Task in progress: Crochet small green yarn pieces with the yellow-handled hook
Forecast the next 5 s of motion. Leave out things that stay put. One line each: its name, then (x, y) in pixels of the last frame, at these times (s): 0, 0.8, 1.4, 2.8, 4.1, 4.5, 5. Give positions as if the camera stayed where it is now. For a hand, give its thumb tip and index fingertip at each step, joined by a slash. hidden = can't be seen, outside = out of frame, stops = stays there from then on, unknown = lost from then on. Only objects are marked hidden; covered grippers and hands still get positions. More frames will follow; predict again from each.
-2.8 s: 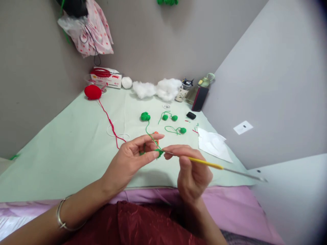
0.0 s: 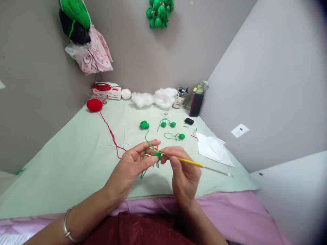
yellow-handled crochet hook: (191, 163) (189, 154) (187, 151) (196, 163) (165, 189) (187, 159) (184, 159)
right hand: (170, 156)/(161, 153) (174, 152)/(167, 152) (177, 148)/(170, 151) (179, 157)/(170, 156) (159, 167)/(151, 161) (168, 155)/(161, 153) (169, 155)/(163, 155)

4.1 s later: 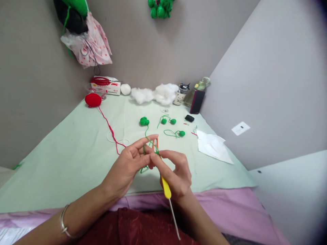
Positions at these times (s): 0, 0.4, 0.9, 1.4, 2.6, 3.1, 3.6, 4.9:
yellow-handled crochet hook: (166, 187) (190, 157) (187, 156) (197, 158) (199, 156) (176, 180) (192, 151) (199, 158)
left hand: (159, 152)/(159, 136) (160, 152)/(160, 137) (160, 152)/(160, 140) (157, 153)/(159, 141) (156, 148)/(157, 137) (160, 149)/(163, 140) (160, 152)/(160, 141) (158, 148)/(161, 142)
right hand: (160, 164)/(152, 158) (170, 152)/(163, 150) (171, 152)/(165, 152) (179, 154)/(169, 153) (182, 152)/(173, 152) (164, 158)/(158, 153) (177, 150)/(168, 148) (180, 154)/(173, 150)

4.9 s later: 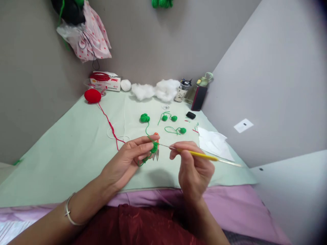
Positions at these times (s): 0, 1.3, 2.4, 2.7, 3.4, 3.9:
yellow-handled crochet hook: (201, 155) (194, 151) (197, 149) (172, 186) (180, 174) (194, 149)
small green crochet piece: (154, 148) (159, 155) (158, 156) (158, 153) (159, 156) (161, 154)
left hand: (158, 144)/(161, 139) (162, 150)/(164, 138) (160, 151)/(162, 139) (161, 151)/(161, 136) (162, 147)/(166, 141) (163, 154)/(164, 140)
right hand: (180, 150)/(173, 147) (179, 147)/(170, 148) (183, 149)/(172, 149) (161, 164)/(154, 156) (166, 158)/(162, 151) (178, 147)/(171, 147)

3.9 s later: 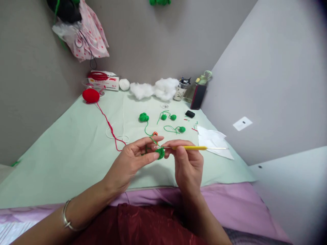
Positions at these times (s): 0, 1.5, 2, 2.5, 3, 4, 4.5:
yellow-handled crochet hook: (194, 148) (202, 155) (195, 159) (193, 146) (185, 183) (194, 150) (196, 146)
small green crochet piece: (160, 153) (157, 152) (154, 148) (160, 154) stops
left hand: (162, 153)/(163, 139) (160, 147)/(161, 135) (159, 145)/(162, 139) (161, 151)/(162, 139) (161, 152)/(160, 136) (160, 148)/(162, 137) (158, 149)/(162, 138)
right hand: (178, 146)/(171, 146) (182, 150)/(174, 149) (174, 151)/(168, 147) (180, 145)/(171, 146) (163, 162)/(156, 157) (176, 147)/(169, 146) (183, 146)/(173, 147)

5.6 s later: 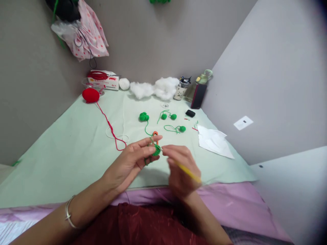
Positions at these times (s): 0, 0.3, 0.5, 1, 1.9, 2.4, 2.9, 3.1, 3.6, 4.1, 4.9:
yellow-handled crochet hook: (188, 171) (192, 159) (168, 179) (196, 151) (200, 178) (203, 167) (179, 178) (199, 152) (197, 145) (199, 172) (197, 150)
small green crochet piece: (156, 150) (159, 153) (160, 153) (161, 153) (159, 153) (155, 149) (157, 157) (156, 152) (160, 154) stops
left hand: (160, 146)/(163, 139) (162, 150)/(161, 134) (161, 147)/(162, 135) (163, 153)/(164, 138) (160, 150)/(163, 136) (159, 146)/(163, 138) (162, 147)/(165, 138) (159, 148)/(162, 137) (161, 150)/(162, 137) stops
right hand: (171, 158)/(163, 152) (169, 152)/(162, 148) (161, 158)/(154, 151) (176, 147)/(168, 146) (174, 163)/(165, 158) (179, 157)/(171, 151) (165, 158)/(160, 151) (180, 149)/(172, 147) (183, 145)/(175, 146) (175, 161)/(167, 157) (181, 148)/(172, 148)

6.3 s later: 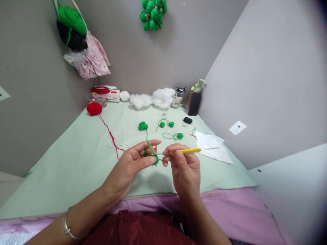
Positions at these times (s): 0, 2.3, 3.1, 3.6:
yellow-handled crochet hook: (188, 151) (139, 130) (138, 120) (139, 125)
small green crochet piece: (155, 160) (131, 131) (127, 122) (115, 129)
left hand: (158, 155)/(160, 142) (134, 126)/(131, 130) (131, 118)/(126, 121) (117, 116)/(116, 124)
right hand: (175, 149)/(168, 150) (140, 141)/(137, 137) (141, 123)/(137, 125) (131, 140)/(131, 144)

